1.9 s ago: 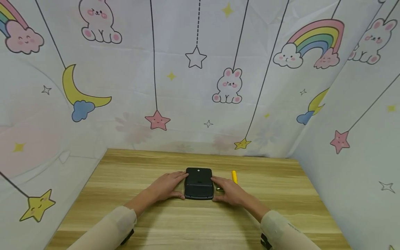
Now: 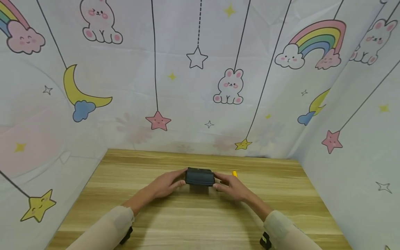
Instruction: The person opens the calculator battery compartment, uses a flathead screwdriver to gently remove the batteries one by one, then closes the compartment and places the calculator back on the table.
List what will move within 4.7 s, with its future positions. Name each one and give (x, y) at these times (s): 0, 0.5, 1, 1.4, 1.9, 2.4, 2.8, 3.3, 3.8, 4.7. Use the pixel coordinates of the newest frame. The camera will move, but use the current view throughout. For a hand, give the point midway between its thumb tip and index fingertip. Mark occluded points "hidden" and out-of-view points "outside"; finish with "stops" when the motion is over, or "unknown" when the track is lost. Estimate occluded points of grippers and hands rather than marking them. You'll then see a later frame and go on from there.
black desktop calculator: (200, 177) (200, 170) (202, 166) (204, 163) (204, 162) (203, 164) (203, 164) (203, 165) (204, 162) (204, 161)
left hand: (184, 174) (184, 167) (185, 164) (186, 161) (186, 160) (186, 158) (185, 157) (184, 158) (186, 154) (187, 154)
right hand: (210, 177) (210, 172) (212, 166) (214, 164) (213, 163) (213, 162) (213, 161) stops

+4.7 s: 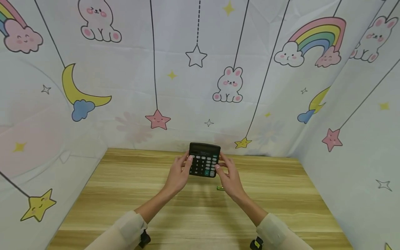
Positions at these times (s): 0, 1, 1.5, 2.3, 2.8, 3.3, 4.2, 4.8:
black desktop calculator: (204, 160) (203, 162) (201, 165) (199, 169) (197, 173) (197, 176) stops
left hand: (187, 153) (185, 153) (185, 156) (184, 158) (182, 162) (182, 165) stops
right hand: (214, 157) (212, 159) (212, 162) (210, 165) (208, 169) (208, 172) (205, 173) (205, 174)

